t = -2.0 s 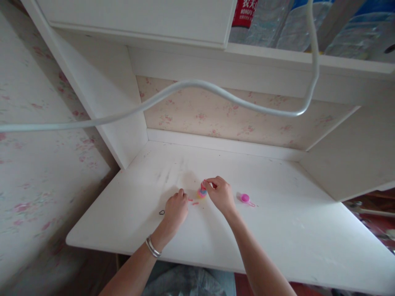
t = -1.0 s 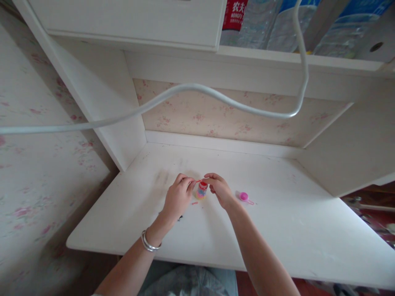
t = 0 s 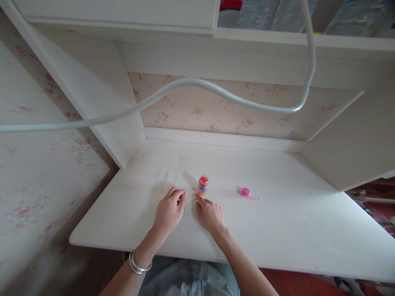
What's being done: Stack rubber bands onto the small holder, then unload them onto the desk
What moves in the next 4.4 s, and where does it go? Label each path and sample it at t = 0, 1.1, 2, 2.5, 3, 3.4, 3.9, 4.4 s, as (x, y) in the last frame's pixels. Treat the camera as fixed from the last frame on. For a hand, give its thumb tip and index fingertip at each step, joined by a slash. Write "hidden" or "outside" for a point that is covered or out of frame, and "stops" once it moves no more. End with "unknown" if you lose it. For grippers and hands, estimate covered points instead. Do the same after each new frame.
red rubber band: (195, 199) (205, 176) hidden hidden hidden hidden hidden hidden
black rubber band: hidden hidden hidden hidden (168, 208) (189, 191) (206, 176) (204, 176)
left hand: (185, 195)/(188, 195) (167, 218)/(167, 214) (165, 216)/(165, 213) (165, 217)/(166, 213) (167, 211)/(169, 209) (186, 192)/(188, 191) (205, 176)/(206, 177) (185, 188)/(187, 190)
right hand: (199, 204)/(195, 198) (207, 177)/(204, 178) (206, 186)/(203, 180) (208, 185)/(203, 181) (217, 187)/(207, 179) (219, 213)/(214, 211) (217, 221)/(208, 219) (211, 222)/(205, 218)

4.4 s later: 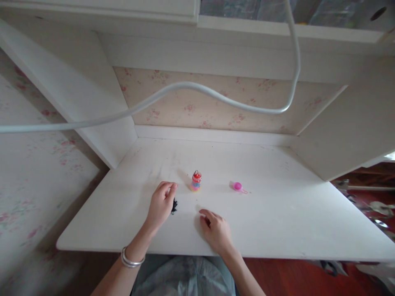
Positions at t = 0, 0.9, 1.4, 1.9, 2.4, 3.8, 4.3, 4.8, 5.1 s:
black rubber band: hidden hidden (185, 205) (200, 173) (196, 174) hidden hidden hidden hidden
black rubber band: hidden hidden hidden hidden hidden hidden (171, 192) (196, 173) hidden
left hand: (176, 186)/(178, 187) (162, 216)/(164, 214) (161, 212)/(163, 210) (161, 210)/(162, 208) (161, 210)/(163, 205) (161, 210)/(163, 205) (168, 197)/(172, 195) (193, 173)/(196, 172) (189, 174)/(192, 172)
right hand: (203, 218)/(198, 214) (175, 209)/(173, 211) (189, 204)/(186, 208) (204, 177)/(201, 179) (200, 174)/(198, 176) (194, 179)/(193, 174) (207, 189)/(204, 186) (209, 206)/(205, 204) (209, 205)/(205, 204)

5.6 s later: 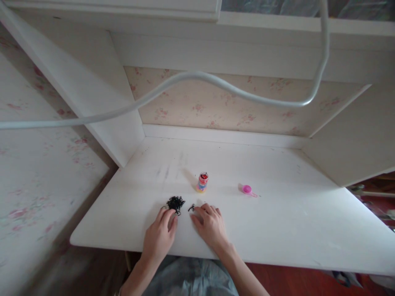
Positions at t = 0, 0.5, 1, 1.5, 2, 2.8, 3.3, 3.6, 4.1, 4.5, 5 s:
black rubber band: (193, 207) (199, 204) (214, 178) (204, 174) hidden hidden hidden hidden hidden hidden hidden
black rubber band: hidden hidden hidden hidden hidden (172, 210) (203, 176) (207, 173) hidden hidden hidden
black rubber band: (190, 209) (190, 209) (190, 209) (190, 209) (190, 209) (190, 209) (190, 209) (190, 209) (190, 209) (190, 209) (193, 201)
left hand: (176, 217)/(176, 211) (175, 217)/(175, 213) (167, 214)/(168, 212) (168, 214)/(168, 214) (169, 213)/(167, 210) (171, 213)/(172, 212) (199, 178)/(201, 178) (205, 170)/(206, 172) (196, 174)/(198, 174) (176, 209)/(176, 206) (177, 212)/(177, 209)
right hand: (195, 215)/(194, 211) (202, 203)/(199, 208) (216, 182)/(213, 182) (206, 176)/(203, 174) (202, 179)/(201, 177) (211, 179)/(209, 178) (218, 207)/(213, 206) (220, 203)/(215, 204) (218, 205)/(213, 207) (193, 212)/(191, 206) (198, 200)/(195, 203)

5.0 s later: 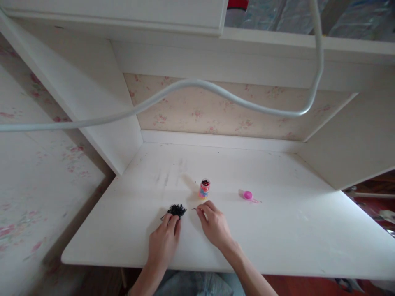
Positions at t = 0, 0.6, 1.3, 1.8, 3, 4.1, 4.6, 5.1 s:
black rubber band: (194, 209) (206, 181) hidden hidden hidden hidden hidden hidden
black rubber band: hidden hidden hidden (192, 194) (207, 182) hidden hidden hidden
left hand: (179, 221)/(178, 219) (175, 221)/(175, 220) (172, 217)/(172, 216) (188, 197)/(190, 198) (199, 190)/(206, 183) (200, 182)/(207, 182) (174, 217)/(176, 212) (172, 223)/(174, 220)
right hand: (200, 209)/(197, 211) (211, 184)/(207, 184) (216, 214)/(211, 214) (215, 222)/(209, 222) (216, 223)/(210, 223) (197, 221)/(192, 217) (191, 212)/(189, 214) (197, 208)/(195, 211)

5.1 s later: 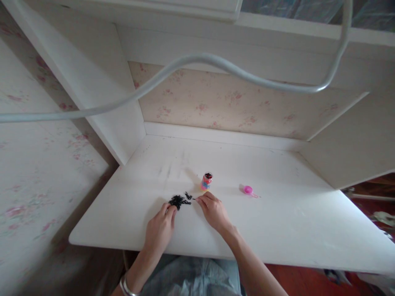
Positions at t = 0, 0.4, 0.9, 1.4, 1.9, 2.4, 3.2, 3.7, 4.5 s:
black rubber band: (194, 198) (198, 199) (213, 174) (209, 174) hidden hidden hidden hidden hidden
black rubber band: hidden hidden hidden hidden (176, 200) (202, 181) (211, 174) hidden hidden
left hand: (173, 212)/(176, 210) (175, 213)/(176, 209) (172, 211)/(173, 212) (170, 211)/(173, 207) (173, 205)/(176, 201) (199, 183)/(201, 181) (205, 175)/(208, 174) (182, 201)/(183, 198) (175, 213)/(174, 210)
right hand: (198, 200)/(196, 202) (203, 198)/(199, 200) (219, 175)/(214, 176) (214, 176)/(209, 175) (220, 197)/(214, 196) (219, 208)/(214, 207) (220, 207)/(214, 207) (203, 209)/(200, 207) (199, 200)/(195, 203)

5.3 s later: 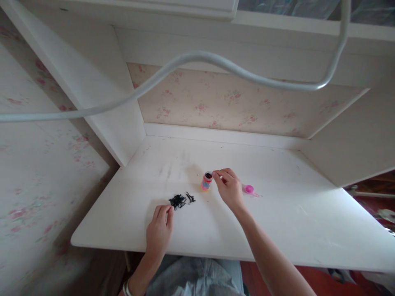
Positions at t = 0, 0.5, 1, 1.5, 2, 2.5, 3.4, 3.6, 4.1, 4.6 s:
black rubber band: hidden hidden hidden hidden hidden hidden (192, 198) (195, 199) (204, 191) (208, 173)
left hand: (172, 210)/(172, 209) (172, 210)/(172, 209) (172, 210)/(172, 209) (175, 203)/(175, 203) (207, 175)/(207, 177) (210, 173)/(209, 174) (166, 215)/(165, 210) (166, 213)/(165, 207) (162, 210)/(162, 207) (163, 211)/(162, 209)

